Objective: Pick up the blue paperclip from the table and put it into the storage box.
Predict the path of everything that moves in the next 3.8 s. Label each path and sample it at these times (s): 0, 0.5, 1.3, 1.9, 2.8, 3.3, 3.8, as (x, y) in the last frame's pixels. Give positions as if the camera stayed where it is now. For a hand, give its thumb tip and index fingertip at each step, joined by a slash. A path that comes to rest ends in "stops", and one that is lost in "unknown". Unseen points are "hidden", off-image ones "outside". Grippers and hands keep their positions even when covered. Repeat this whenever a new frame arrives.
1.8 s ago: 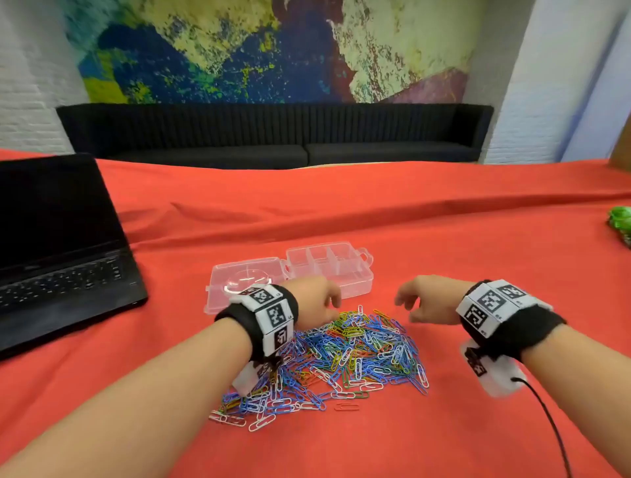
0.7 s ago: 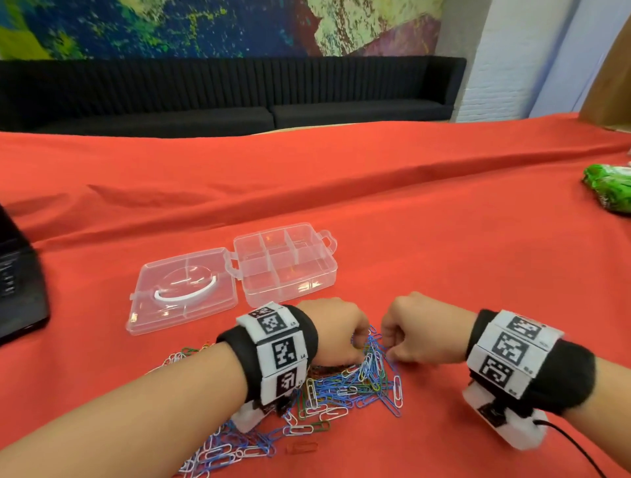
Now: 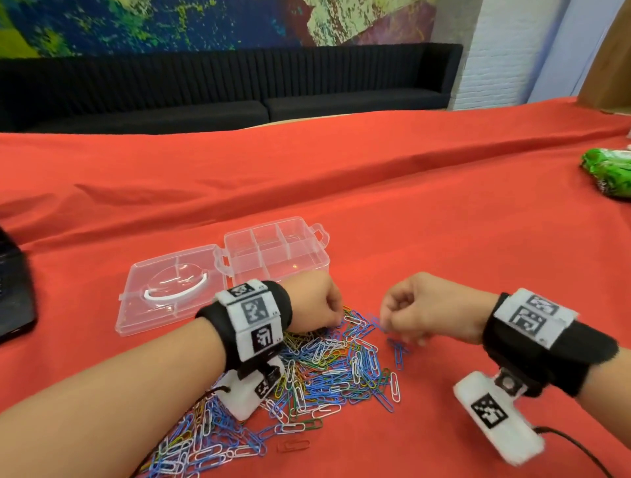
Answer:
bunch of blue paperclips: hidden hidden hidden (376, 299) (418, 304) (415, 326) (411, 349)
left hand: (339, 315)/(338, 320) (323, 303)/(322, 302) (305, 289)/(292, 287) (333, 307)/(333, 307) (326, 300)/(326, 297) (348, 282)/(337, 301) (354, 330)/(345, 330)
right hand: (386, 332)/(384, 329) (349, 322)/(351, 330) (346, 311)/(352, 314) (385, 286)/(372, 285) (396, 301)/(386, 309) (397, 344)/(401, 344) (407, 360)/(432, 362)

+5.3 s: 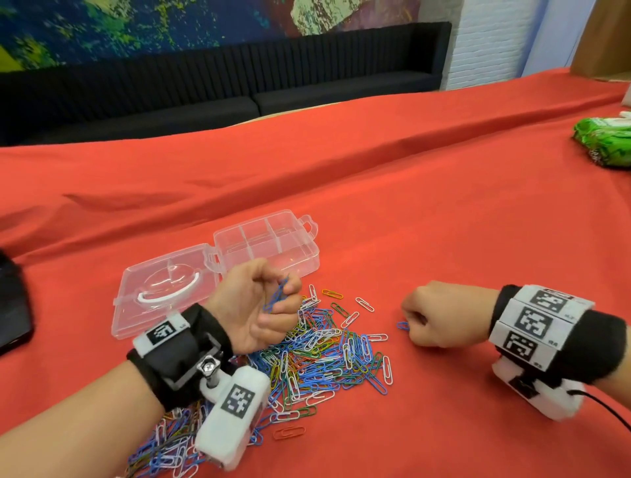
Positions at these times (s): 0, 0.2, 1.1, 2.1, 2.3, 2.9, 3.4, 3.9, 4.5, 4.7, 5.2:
bunch of blue paperclips: (404, 325) (425, 318) hidden (453, 365) (438, 336) hidden hidden hidden hidden hidden hidden
bunch of blue paperclips: (277, 295) hidden hidden hidden hidden hidden hidden hidden hidden (306, 309) (304, 309)
left hand: (289, 273)/(288, 286) (324, 285)/(311, 312) (308, 384)/(302, 374) (370, 354)/(351, 348) (354, 349)/(341, 356) (371, 364)/(351, 350) (356, 355)/(343, 355) (354, 361)/(343, 359) (344, 336)/(340, 347) (321, 313)/(318, 307) (362, 349)/(332, 349)
right hand: (411, 324)/(428, 327) (412, 318)/(418, 321) (396, 332)/(375, 346) (418, 336)/(399, 352) (418, 330)/(396, 344) (408, 353)/(424, 373) (410, 371)/(439, 383) (412, 339)/(386, 357) (401, 337)/(414, 344) (373, 341)/(383, 341) (397, 326)/(409, 329)

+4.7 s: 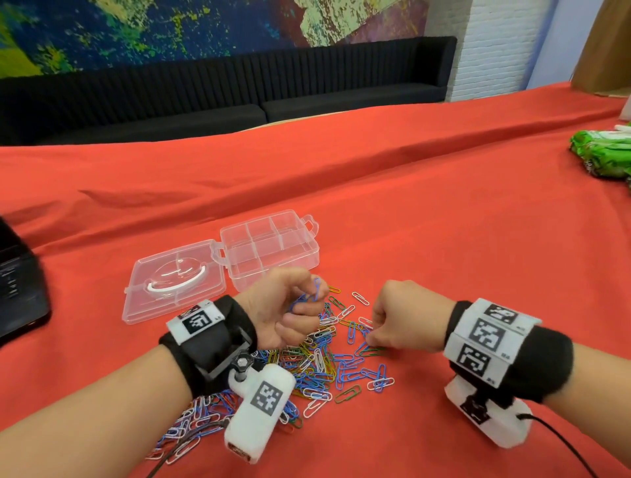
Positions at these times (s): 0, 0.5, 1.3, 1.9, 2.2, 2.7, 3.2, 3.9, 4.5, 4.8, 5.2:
bunch of blue paperclips: hidden hidden (424, 318) (407, 325) (399, 328) (420, 316) (402, 318) (412, 332) (421, 345) (420, 369) (421, 362)
bunch of blue paperclips: (305, 297) (303, 297) (302, 297) hidden hidden hidden hidden hidden hidden (313, 307) (311, 314)
left hand: (319, 300)/(316, 295) (356, 338)/(329, 338) (333, 294)/(320, 291) (345, 361)/(343, 346) (338, 345)/(331, 349) (336, 351)/(328, 357) (333, 324)/(324, 324) (349, 324)/(340, 346) (348, 343)/(336, 357) (344, 289)/(343, 293) (338, 285)/(322, 304)
right hand: (367, 331)/(377, 332) (389, 316)/(400, 319) (399, 297)/(403, 311) (371, 335)/(378, 339) (376, 341)/(392, 349) (395, 291)/(408, 305) (371, 340)/(386, 346) (396, 349)/(399, 351) (385, 325)/(402, 342) (393, 394)/(389, 385) (391, 375)/(391, 374)

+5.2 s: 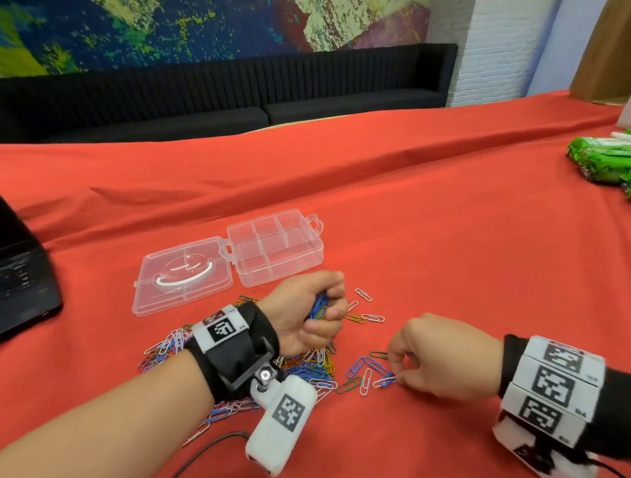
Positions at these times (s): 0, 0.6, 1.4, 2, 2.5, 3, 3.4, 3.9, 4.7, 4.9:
bunch of blue paperclips: (424, 353) (427, 341) hidden hidden hidden hidden hidden (355, 347) (371, 348) (370, 376)
bunch of blue paperclips: (318, 306) hidden hidden (236, 294) hidden hidden hidden (230, 368) hidden hidden
left hand: (345, 278)/(330, 296) (345, 348)/(333, 356) (370, 357)/(371, 353) (260, 246)/(251, 287) (303, 394)/(300, 371) (297, 391)/(289, 380) (289, 367)/(279, 376) (268, 341)/(255, 353) (290, 335)/(291, 356) (292, 375)/(295, 376)
right hand: (395, 366)/(394, 365) (408, 366)/(407, 366) (417, 325)/(434, 334) (346, 381)/(348, 392) (371, 414)/(381, 438) (344, 352)/(327, 369) (337, 351)/(325, 368) (337, 358)/(340, 373) (364, 336)/(348, 343) (347, 368)/(322, 389)

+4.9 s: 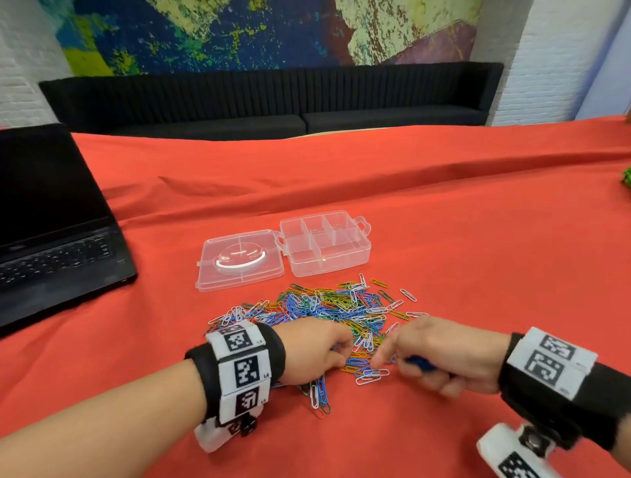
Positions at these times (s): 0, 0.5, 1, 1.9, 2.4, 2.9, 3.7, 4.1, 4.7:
bunch of blue paperclips: (421, 364) (405, 356) (395, 358) (377, 362) (383, 350) (360, 351) (351, 341) hidden hidden
bunch of blue paperclips: hidden hidden hidden hidden hidden (246, 346) (213, 312) hidden hidden
left hand: (343, 357)/(345, 359) (350, 364)/(342, 361) (341, 345)/(327, 354) (321, 373)/(322, 371) (320, 363)/(317, 368) (282, 317)/(257, 343) (239, 276)/(229, 306) (263, 361)/(268, 362) (291, 351)/(292, 345)
right hand: (399, 355)/(374, 371) (387, 365)/(369, 374) (378, 367)/(378, 372) (347, 375)/(352, 384) (353, 360)/(354, 376) (336, 361)/(325, 366) (329, 351)/(310, 359) (311, 353)/(302, 357) (317, 350)/(323, 357)

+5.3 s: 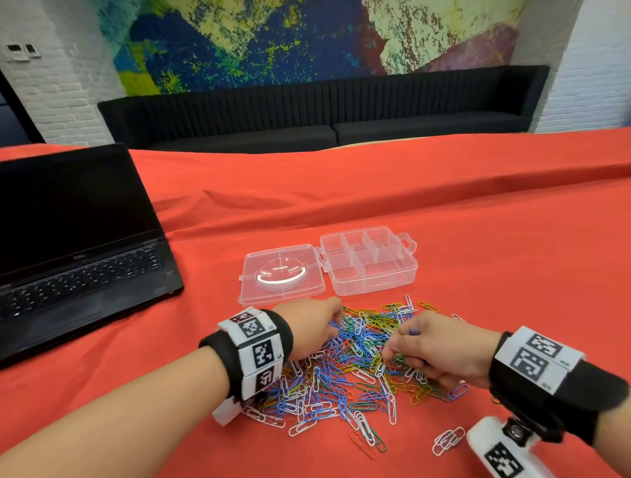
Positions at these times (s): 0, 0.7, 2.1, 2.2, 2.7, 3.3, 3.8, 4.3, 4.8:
bunch of blue paperclips: hidden (407, 265) (434, 244) (439, 241) (439, 244) (435, 240) (428, 242) (404, 243) (404, 244)
bunch of blue paperclips: hidden (343, 229) hidden hidden (403, 228) (403, 241) stops
left hand: (339, 328)/(337, 321) (336, 253)/(330, 257) (387, 247)/(388, 257) (385, 233)/(390, 243) (377, 229)/(388, 239) (385, 257)/(386, 262) (373, 278)/(375, 279) (345, 267)/(341, 267) (341, 268)/(336, 271)
right hand: (388, 343)/(384, 362) (399, 262)/(383, 264) (429, 227)/(426, 231) (435, 225)/(432, 227) (436, 228)/(435, 228) (433, 224)/(429, 225) (424, 227)/(421, 229) (406, 217)/(399, 226) (401, 215)/(386, 226)

